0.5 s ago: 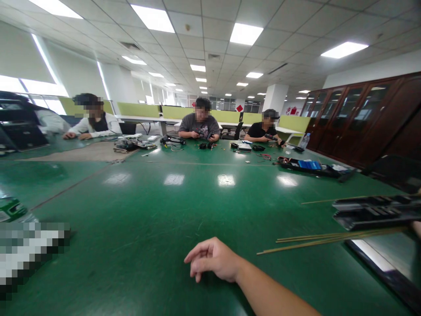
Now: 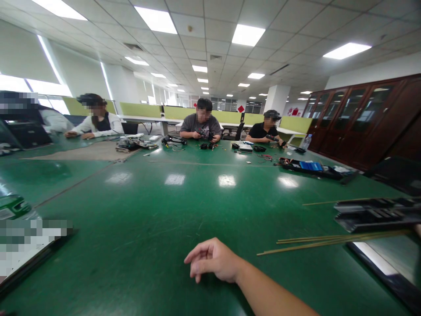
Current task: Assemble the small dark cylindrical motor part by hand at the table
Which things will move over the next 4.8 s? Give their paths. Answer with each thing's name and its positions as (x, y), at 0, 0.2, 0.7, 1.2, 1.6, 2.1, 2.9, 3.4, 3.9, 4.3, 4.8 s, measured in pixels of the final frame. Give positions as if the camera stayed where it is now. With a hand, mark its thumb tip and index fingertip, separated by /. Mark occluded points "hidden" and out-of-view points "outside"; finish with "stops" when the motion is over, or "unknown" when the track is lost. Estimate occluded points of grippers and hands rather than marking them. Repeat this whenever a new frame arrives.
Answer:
small dark cylindrical motor rotor with silver core: hidden hidden (190, 221) (194, 236) stops
right hand: (192, 272)/(186, 263) (192, 274)/(186, 265) (204, 238)/(206, 230) (207, 245)/(206, 224) (206, 248)/(204, 231) (204, 240)/(203, 232) (202, 238)/(200, 234) stops

